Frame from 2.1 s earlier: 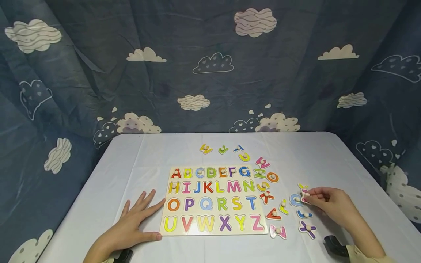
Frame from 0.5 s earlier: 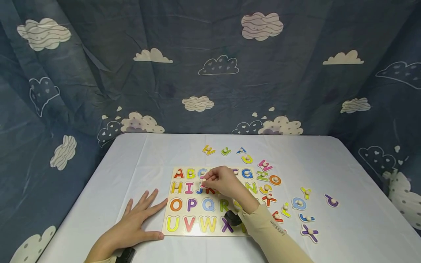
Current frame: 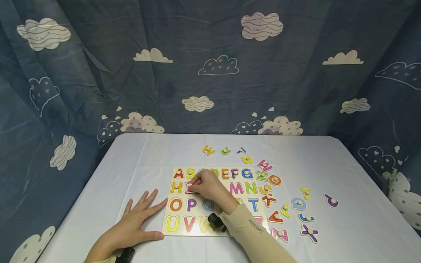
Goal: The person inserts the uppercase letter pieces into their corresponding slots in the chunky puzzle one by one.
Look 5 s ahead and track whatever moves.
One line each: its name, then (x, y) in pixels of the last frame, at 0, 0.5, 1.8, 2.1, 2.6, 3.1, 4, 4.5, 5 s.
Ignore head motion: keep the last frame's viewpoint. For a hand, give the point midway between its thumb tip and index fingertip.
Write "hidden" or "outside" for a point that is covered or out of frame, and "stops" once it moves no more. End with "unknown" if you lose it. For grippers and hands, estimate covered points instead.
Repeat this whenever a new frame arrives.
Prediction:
blue letter J piece: (307, 218) (307, 218) (307, 218) (307, 218) (307, 218) (307, 218) (305, 218) (303, 217) (300, 212)
right hand: (197, 187) (195, 188) (249, 182) (269, 187) (298, 200) (310, 209) (314, 218) (311, 215) (307, 209)

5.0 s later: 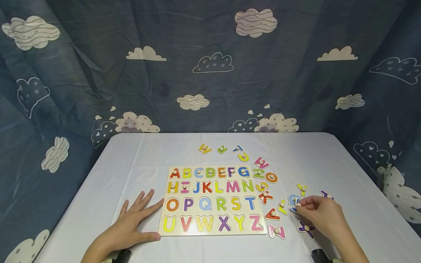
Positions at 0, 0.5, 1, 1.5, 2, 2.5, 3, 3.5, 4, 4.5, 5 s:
blue letter J piece: (295, 209) (275, 197) (237, 189) (206, 188) (196, 187) stops
right hand: (303, 206) (282, 197) (245, 189) (216, 186) (206, 187) (204, 187) (205, 186) (226, 181) (250, 184) (268, 192) (270, 196)

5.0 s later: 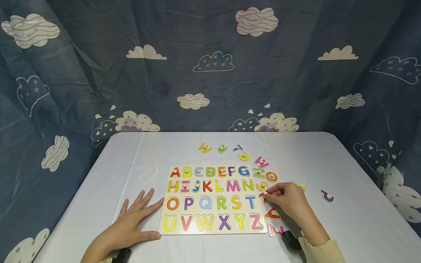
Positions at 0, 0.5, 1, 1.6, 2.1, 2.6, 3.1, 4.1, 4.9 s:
red letter K piece: (264, 197) (265, 197) (265, 194) (258, 186) (236, 183) (212, 186) (206, 186) stops
right hand: (271, 195) (270, 196) (271, 194) (264, 184) (243, 181) (220, 184) (213, 185) (212, 185) (247, 175)

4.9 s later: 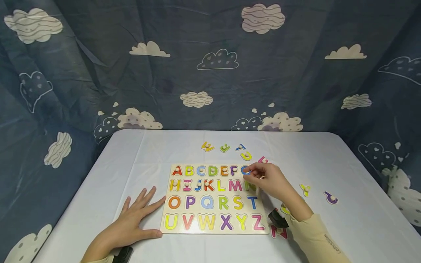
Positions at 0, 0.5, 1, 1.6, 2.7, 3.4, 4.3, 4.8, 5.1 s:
yellow letter L piece: (285, 210) (285, 210) (285, 210) (285, 208) (286, 207) (284, 204) (244, 182) (224, 183) (220, 185)
right hand: (249, 175) (272, 183) (289, 199) (291, 206) (290, 206) (289, 203) (249, 182) (230, 182) (226, 185)

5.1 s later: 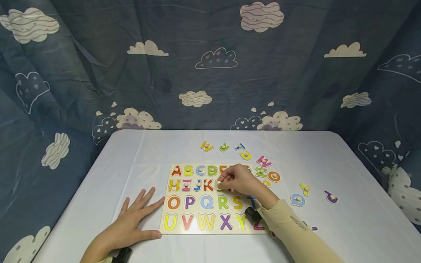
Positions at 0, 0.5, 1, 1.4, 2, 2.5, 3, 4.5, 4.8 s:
right hand: (226, 185) (224, 186) (225, 185) (225, 185) (253, 163) (269, 159) (267, 162) (275, 161) (276, 161)

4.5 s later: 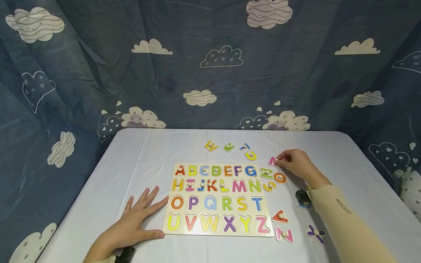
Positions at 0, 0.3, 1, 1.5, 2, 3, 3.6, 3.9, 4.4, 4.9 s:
pink letter M piece: (275, 161) (275, 161) (271, 164) (257, 173) (245, 181) (238, 186) stops
right hand: (281, 162) (282, 162) (277, 164) (263, 173) (251, 180) (244, 185) (257, 171) (268, 169) (270, 174) (271, 172)

